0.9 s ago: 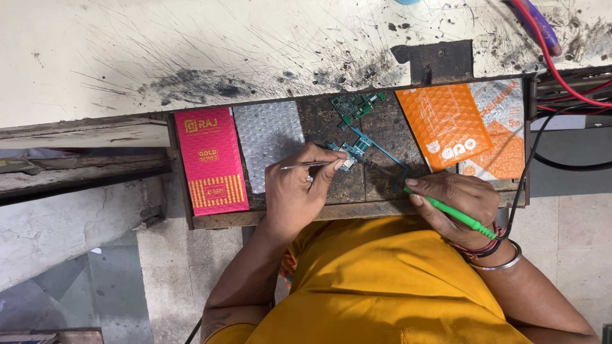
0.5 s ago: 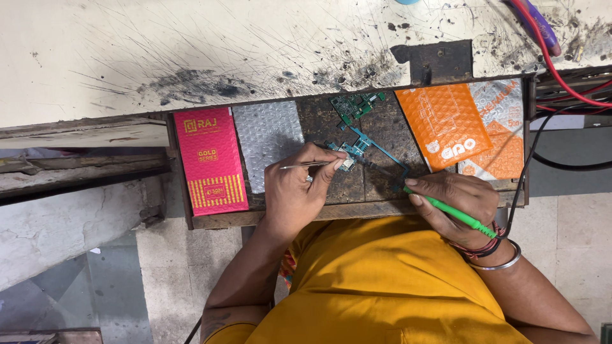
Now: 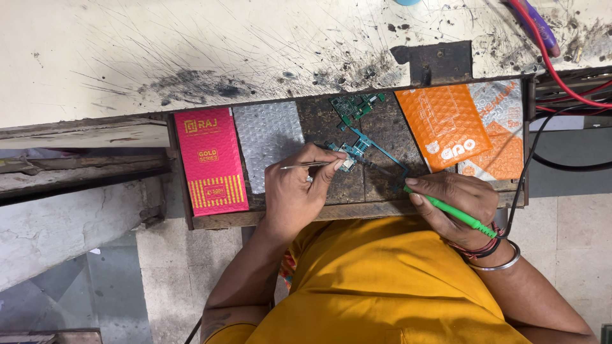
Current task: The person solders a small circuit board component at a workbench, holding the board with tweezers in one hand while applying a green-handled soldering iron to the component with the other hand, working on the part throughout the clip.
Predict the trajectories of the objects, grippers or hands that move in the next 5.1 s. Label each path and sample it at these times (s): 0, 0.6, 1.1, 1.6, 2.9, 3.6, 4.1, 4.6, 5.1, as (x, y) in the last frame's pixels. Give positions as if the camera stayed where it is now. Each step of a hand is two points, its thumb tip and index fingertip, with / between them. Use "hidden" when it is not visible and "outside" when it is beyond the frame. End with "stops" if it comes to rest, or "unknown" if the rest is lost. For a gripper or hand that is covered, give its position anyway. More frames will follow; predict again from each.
green soldering iron: (442, 206) (440, 208) (440, 204) (442, 201) (445, 223) (446, 233) stops
left hand: (340, 160)/(335, 161) (340, 159)/(335, 158) (339, 158)/(336, 154) (342, 155)/(335, 155) (346, 170)/(334, 173) (344, 176)/(332, 178) stops
right hand: (413, 189)/(415, 181) (412, 193)/(413, 184) (413, 190)/(412, 180) (416, 192)/(418, 182) (418, 218)/(419, 205) (418, 224)/(419, 213) stops

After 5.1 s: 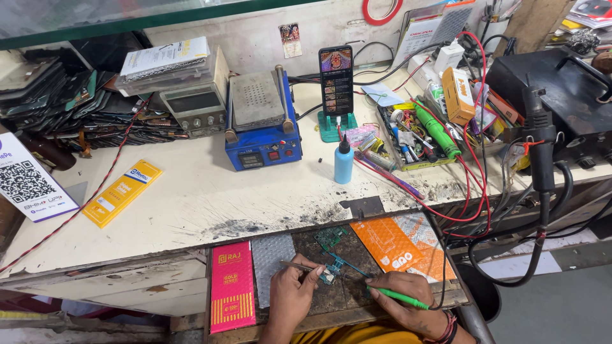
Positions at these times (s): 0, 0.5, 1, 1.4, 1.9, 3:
right hand: (374, 291)/(372, 283) (374, 294)/(373, 285) (377, 288)/(376, 281) (376, 283)/(373, 276) (375, 280)/(373, 273) (375, 278)/(375, 273)

